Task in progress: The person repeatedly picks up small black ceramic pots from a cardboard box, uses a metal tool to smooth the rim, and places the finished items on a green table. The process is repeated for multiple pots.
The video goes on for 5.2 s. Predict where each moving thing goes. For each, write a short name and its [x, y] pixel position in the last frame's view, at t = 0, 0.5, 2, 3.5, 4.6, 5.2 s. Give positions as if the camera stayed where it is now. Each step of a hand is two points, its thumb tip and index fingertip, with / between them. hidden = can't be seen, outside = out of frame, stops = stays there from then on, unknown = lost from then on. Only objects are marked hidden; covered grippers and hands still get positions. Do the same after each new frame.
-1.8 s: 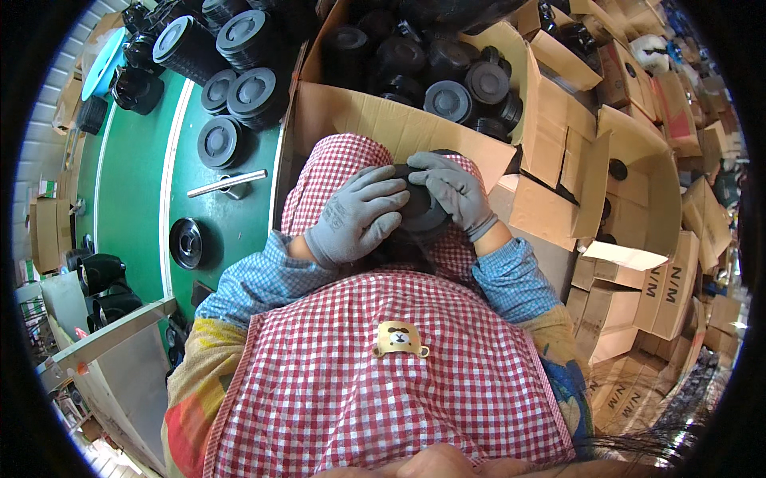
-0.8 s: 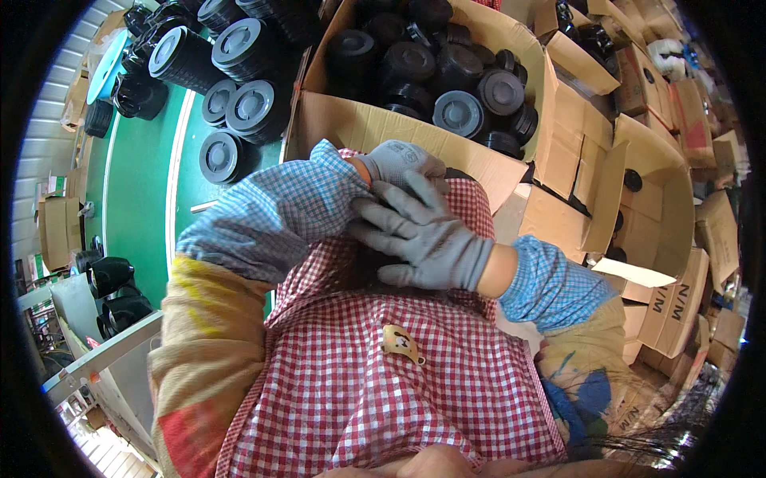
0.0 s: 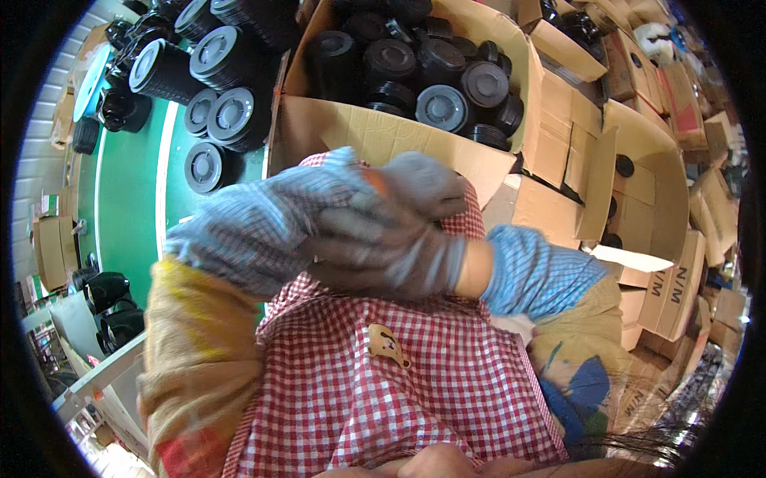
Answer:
metal T-handle wrench: hidden hidden [216, 218] [403, 208] [390, 191] [390, 214]
left hand: [451, 213]/[461, 190] [416, 216]/[433, 190] [208, 229]/[201, 216] [383, 218]/[371, 217] [457, 281]/[462, 270] [310, 200]/[341, 180]
right hand: [365, 298]/[323, 274] [402, 270]/[369, 235] [443, 199]/[447, 157] [417, 243]/[371, 178] [380, 148]/[372, 185] [414, 222]/[406, 177]

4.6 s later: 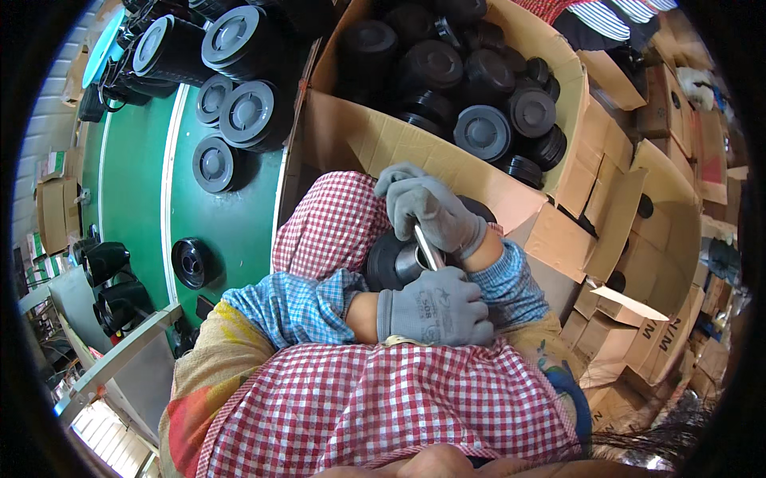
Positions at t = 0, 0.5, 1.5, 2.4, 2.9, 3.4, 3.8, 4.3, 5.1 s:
glossy black thermos jug: [407, 295] [407, 295] [407, 295] [400, 279] [338, 236] [129, 152] [133, 108] [126, 112] [126, 112]
round black base cap: [400, 259] [400, 259] [400, 259] [405, 238] hidden hidden hidden hidden hidden
metal T-handle wrench: [425, 251] [418, 265] [435, 243] [540, 211] [488, 173] [234, 225] [228, 214] stops
glossy black thermos jug: [105, 262] [105, 262] [105, 262] [105, 262] [105, 262] [105, 262] [105, 262] [95, 260] [328, 315]
left hand: [469, 336]/[476, 328] [347, 292]/[380, 258] [414, 269]/[409, 243] [344, 288]/[359, 278] [291, 274]/[289, 264] [139, 165]/[137, 167] [142, 115]/[140, 121] [104, 246]/[95, 250] [305, 284]/[301, 290]
right hand: [423, 205]/[403, 227] [439, 270]/[440, 220] [443, 269]/[415, 223] [535, 234]/[529, 214] [487, 197]/[502, 163] [261, 224]/[238, 207] [279, 213]/[263, 186] [430, 187]/[432, 164] [441, 284]/[437, 165]

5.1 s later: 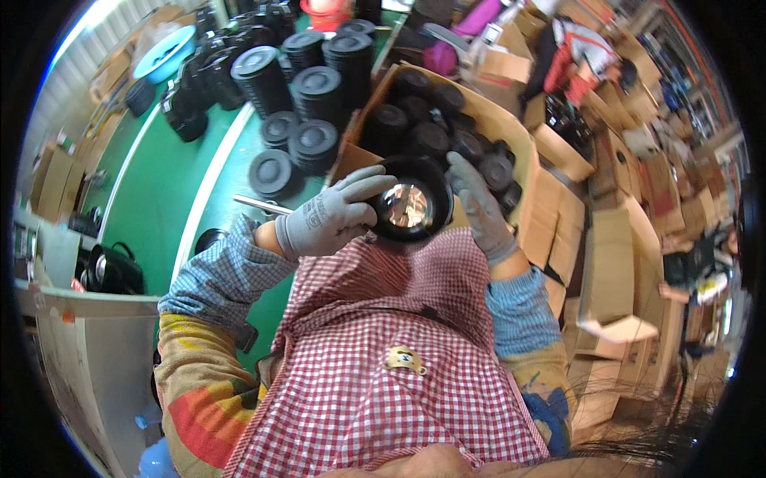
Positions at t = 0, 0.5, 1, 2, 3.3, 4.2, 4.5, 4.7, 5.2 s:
glossy black thermos jug: [408, 201] [426, 267] [422, 276] stops
round black base cap: [312, 137] [312, 137] [306, 139] [439, 246] [438, 247] [445, 238] [438, 235] stops
left hand: [363, 229]/[368, 221] [416, 237]/[435, 236] [301, 168]/[295, 138] [418, 226]/[434, 227] [418, 251]/[430, 235] [425, 259]/[435, 230] [423, 262]/[431, 226] [430, 251]/[433, 224] [423, 243]/[432, 226]
right hand: [463, 199]/[450, 160] [437, 305]/[450, 270] [495, 242]/[487, 222] [458, 243]/[439, 241] [450, 237]/[438, 219] [461, 238]/[446, 207] [436, 273]/[436, 222] [438, 260]/[438, 220] [435, 265]/[436, 226]

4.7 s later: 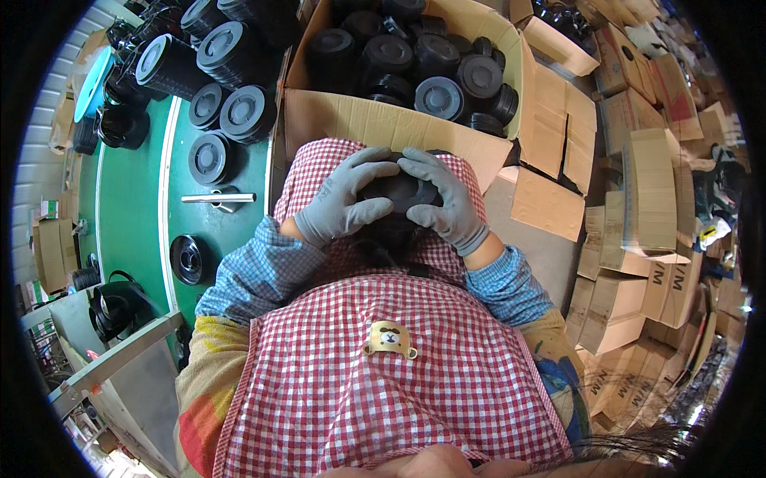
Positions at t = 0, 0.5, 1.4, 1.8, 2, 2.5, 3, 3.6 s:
round black base cap: [396, 188] [398, 190] [413, 198] [390, 190] [385, 191] [397, 187] hidden hidden
left hand: [393, 212]/[396, 168] [382, 202]/[395, 172] [393, 236]/[390, 157] [381, 196]/[369, 131] [384, 195]/[372, 131] [402, 150]/[405, 144] [445, 171]/[439, 163] [429, 164]/[431, 155]
right hand: [406, 221]/[404, 161] [405, 226]/[402, 170] [387, 202]/[388, 169] [400, 224]/[386, 185] [405, 223]/[393, 182] [378, 273]/[338, 209] [365, 262]/[329, 232] [380, 244]/[349, 217]

